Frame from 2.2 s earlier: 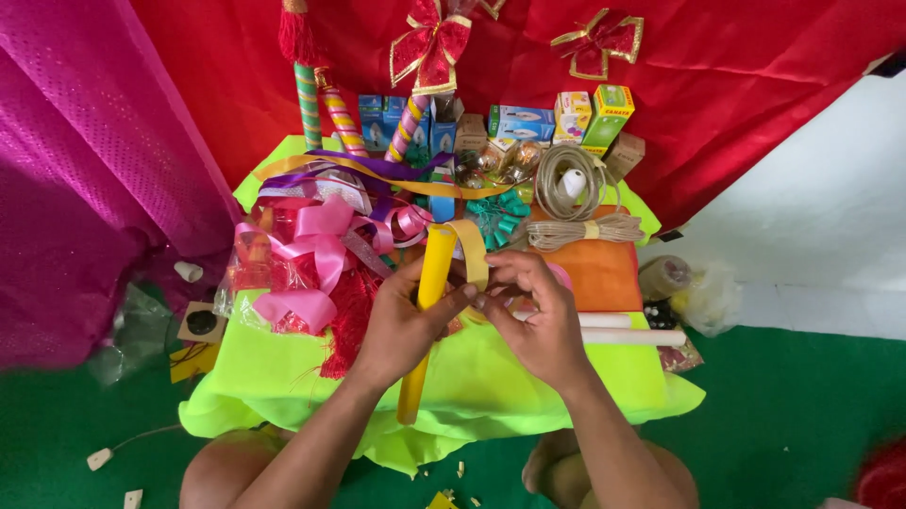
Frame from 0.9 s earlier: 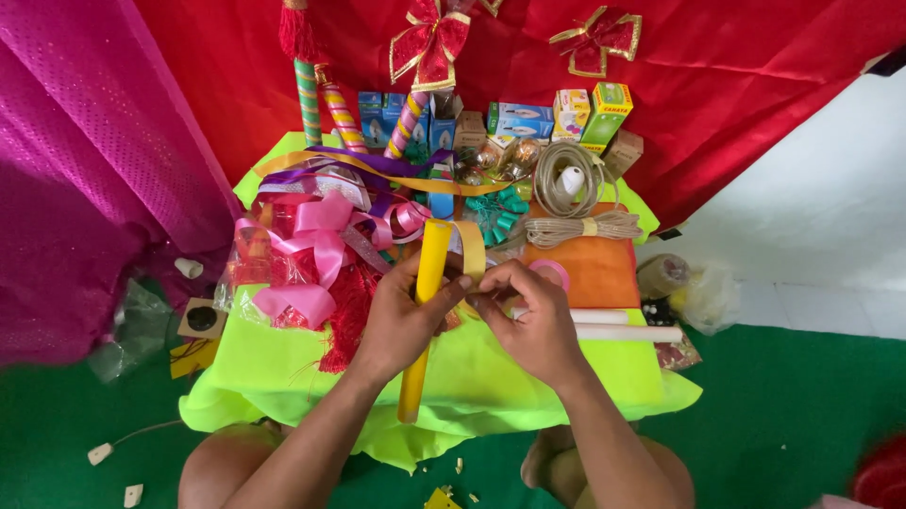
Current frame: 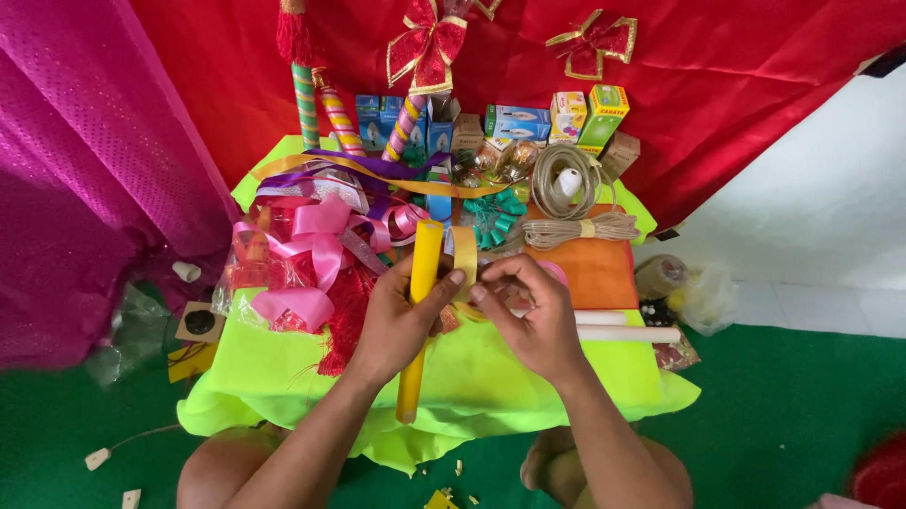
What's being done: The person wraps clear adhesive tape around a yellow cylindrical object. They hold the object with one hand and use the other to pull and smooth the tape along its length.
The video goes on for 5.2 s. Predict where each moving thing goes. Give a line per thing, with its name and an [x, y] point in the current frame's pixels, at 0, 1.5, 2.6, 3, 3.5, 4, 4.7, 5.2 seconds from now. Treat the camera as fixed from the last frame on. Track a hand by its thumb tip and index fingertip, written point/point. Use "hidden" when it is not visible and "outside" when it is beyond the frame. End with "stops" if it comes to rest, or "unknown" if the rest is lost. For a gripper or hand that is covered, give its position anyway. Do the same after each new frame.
left hand: [461, 278]/[457, 273] [475, 297]/[473, 281] stops

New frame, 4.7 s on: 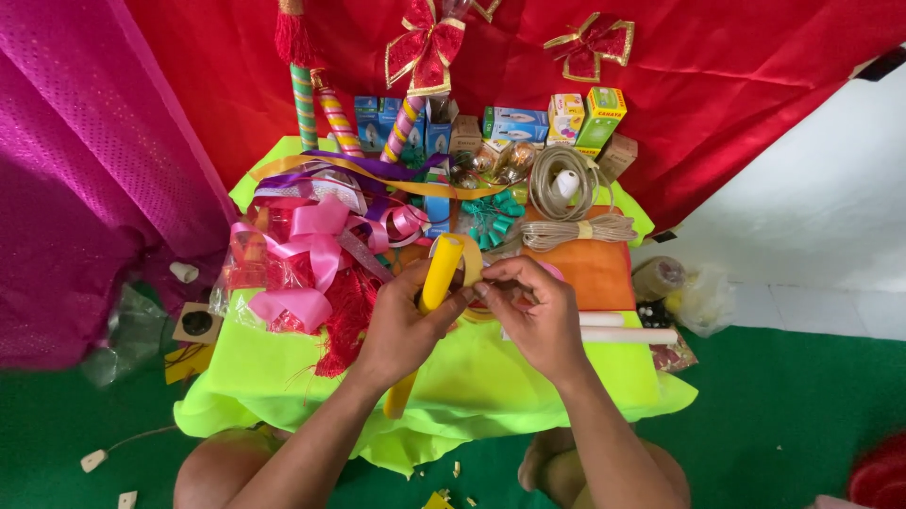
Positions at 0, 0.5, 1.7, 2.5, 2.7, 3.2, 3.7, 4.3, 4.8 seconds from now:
yellow tube: [425, 321] [423, 321] [435, 309] [438, 307] [439, 308] [423, 318] stops
roll of clear adhesive tape: [463, 263] [462, 263] [442, 262] [452, 269] [454, 271] [465, 269] [470, 271] [467, 265] [468, 273]
right hand: [478, 287]/[480, 274] [476, 287]/[477, 280] [481, 290]/[480, 283] [480, 299]/[483, 299] [485, 306]/[487, 309] [474, 291]/[474, 280] [489, 277]/[486, 276] [477, 285]/[475, 284] [482, 280]/[480, 277]

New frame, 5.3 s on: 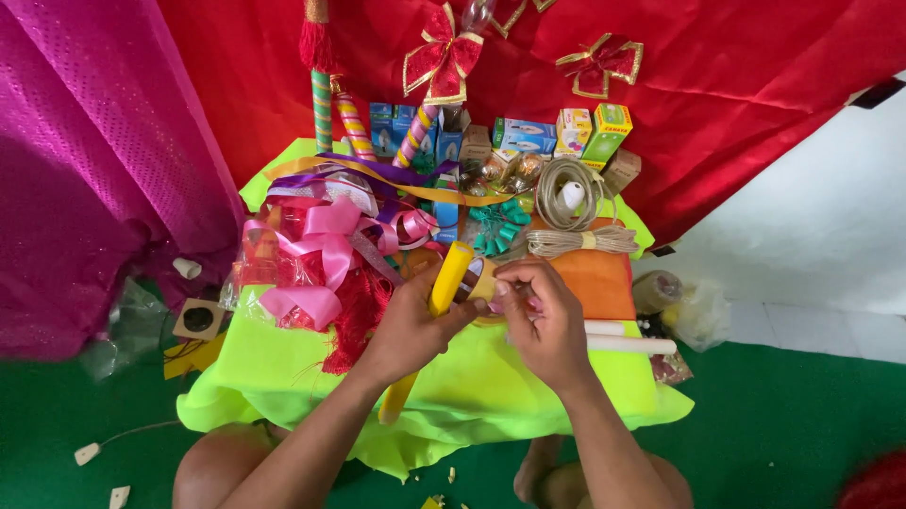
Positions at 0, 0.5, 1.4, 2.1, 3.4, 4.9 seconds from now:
roll of clear adhesive tape: [478, 281] [472, 279] [473, 279] [450, 279] stops
left hand: [482, 304]/[475, 285] [476, 298]/[469, 280] [479, 299]/[470, 286] [441, 271]/[442, 274] [450, 276]/[449, 279] [452, 274]/[449, 279]
right hand: [500, 282]/[496, 282] [487, 289]/[485, 287] [485, 296]/[482, 290] [510, 283]/[504, 266] [522, 291]/[521, 277] [488, 304]/[491, 302]

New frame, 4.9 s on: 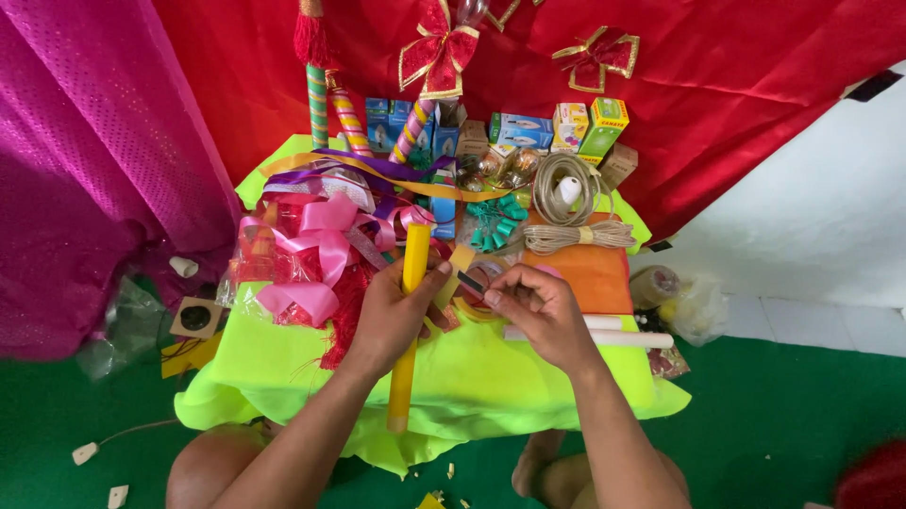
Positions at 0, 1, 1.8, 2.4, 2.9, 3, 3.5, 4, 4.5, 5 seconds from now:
roll of clear adhesive tape: [450, 274] [454, 274] [455, 272] [469, 274] [468, 273] [467, 273] [469, 275] [470, 275] [465, 270] [461, 266]
left hand: [449, 268]/[447, 273] [450, 271]/[447, 274] [453, 270]/[450, 274] [471, 295]/[466, 282] [468, 292]/[464, 281] [468, 295]/[463, 283] [468, 296]/[466, 284] [469, 297]/[465, 291] [468, 285]/[464, 277] [462, 283]/[459, 273]

